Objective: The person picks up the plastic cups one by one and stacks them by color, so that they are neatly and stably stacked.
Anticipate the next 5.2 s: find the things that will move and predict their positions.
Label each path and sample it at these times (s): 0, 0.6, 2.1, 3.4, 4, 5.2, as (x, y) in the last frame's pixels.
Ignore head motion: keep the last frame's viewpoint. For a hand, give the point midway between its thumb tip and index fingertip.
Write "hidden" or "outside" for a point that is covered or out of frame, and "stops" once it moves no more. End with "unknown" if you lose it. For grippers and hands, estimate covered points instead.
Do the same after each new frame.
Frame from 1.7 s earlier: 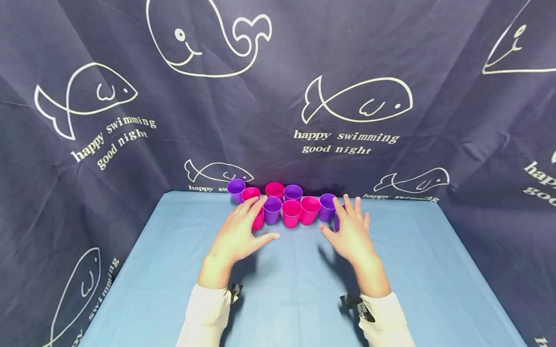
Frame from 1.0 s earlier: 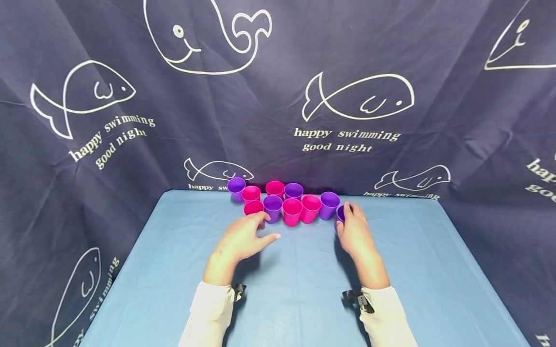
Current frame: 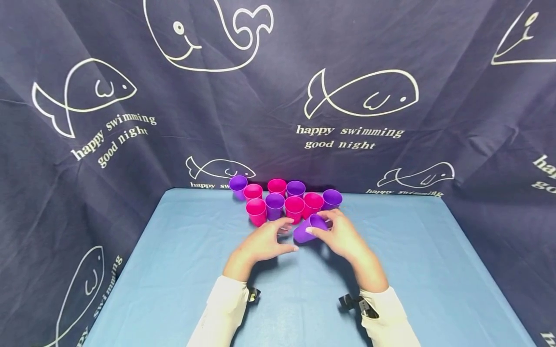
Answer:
purple plastic cup: (309, 229) (295, 226) (288, 230) stops
purple plastic cup: (331, 200) (331, 200) (331, 200) (335, 205) (337, 206) (306, 212)
right hand: (319, 223) (300, 222) (344, 191) (337, 204) (336, 207) (303, 215)

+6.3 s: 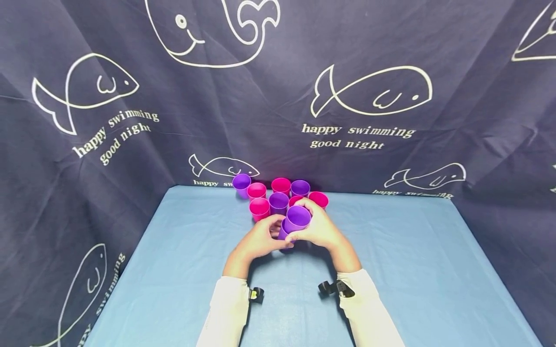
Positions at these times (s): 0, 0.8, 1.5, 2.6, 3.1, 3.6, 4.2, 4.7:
purple plastic cup: (296, 221) (289, 225) (287, 229) (289, 233) (287, 233) (284, 236) stops
left hand: (297, 235) (293, 233) (294, 237) (294, 241) (293, 241) (292, 245) stops
right hand: (294, 224) (288, 229) (295, 212) (305, 201) (304, 197) (300, 190) (300, 188) (309, 179)

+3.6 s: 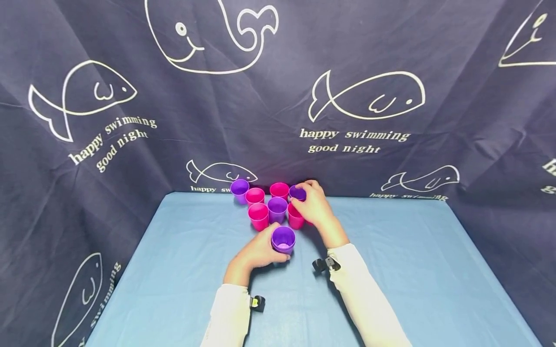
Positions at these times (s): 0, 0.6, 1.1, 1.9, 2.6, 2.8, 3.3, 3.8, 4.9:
purple plastic cup: (282, 250) (283, 251) (283, 251) (282, 246) stops
purple plastic cup: (297, 194) (296, 192) (303, 188) (311, 190) (309, 196) (308, 199) (301, 208) (294, 215) (287, 225)
right hand: (299, 194) (299, 192) (307, 183) (321, 186) (328, 188) (326, 189) (317, 195) (305, 201) (287, 221)

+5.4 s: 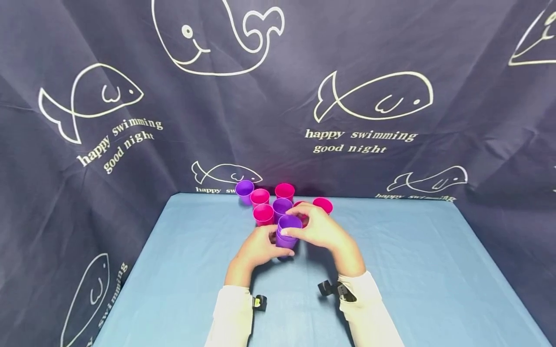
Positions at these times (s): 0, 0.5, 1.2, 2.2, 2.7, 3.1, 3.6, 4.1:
purple plastic cup: (285, 244) (279, 247) (274, 247) stops
purple plastic cup: (287, 238) (281, 241) (275, 242) stops
purple plastic cup: (289, 228) (283, 231) (277, 232) (276, 233) (277, 234) (278, 234) (275, 234) (273, 235)
purple plastic cup: (282, 207) (282, 207) (281, 207) (286, 204) (289, 202) (290, 210) (290, 217) (285, 219)
left hand: (296, 247) (291, 248) (285, 249) (285, 250) (286, 254) (286, 253) (287, 247) (284, 241)
right hand: (290, 224) (293, 207) (287, 213) (294, 209) (303, 204) (307, 211) (307, 218) (302, 221)

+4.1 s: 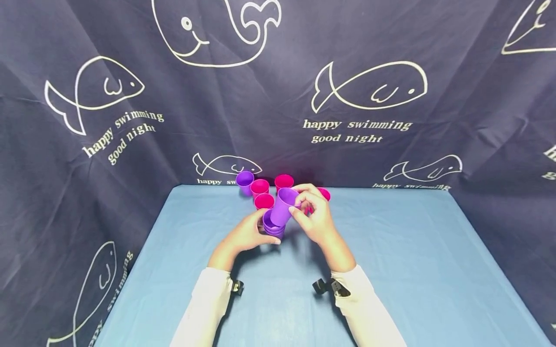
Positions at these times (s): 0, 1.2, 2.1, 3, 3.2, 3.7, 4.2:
purple plastic cup: (273, 234) (272, 238) (267, 240) stops
purple plastic cup: (273, 229) (272, 230) (266, 234) stops
purple plastic cup: (273, 224) (272, 225) (266, 229) stops
purple plastic cup: (283, 207) (272, 215) (266, 221) stops
right hand: (300, 209) (281, 223) (282, 219) (275, 204) (273, 200) (268, 195) (264, 193)

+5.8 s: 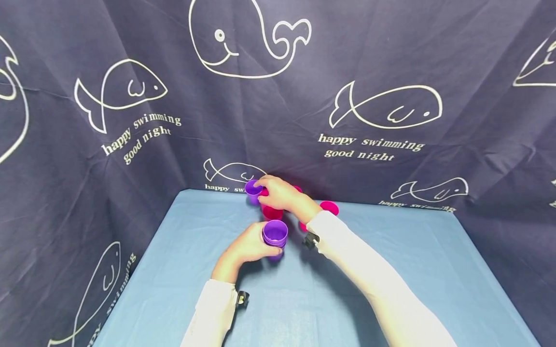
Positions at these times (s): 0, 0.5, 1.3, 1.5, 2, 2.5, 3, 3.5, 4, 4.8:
purple plastic cup: (253, 191) (253, 191) (250, 190) (249, 191) (250, 192) (248, 191) (247, 191) (248, 188) (258, 190) (270, 192)
right hand: (262, 192) (256, 192) (249, 191) (248, 191) (250, 193) (250, 187) (251, 184) (255, 177) (270, 178) (287, 180)

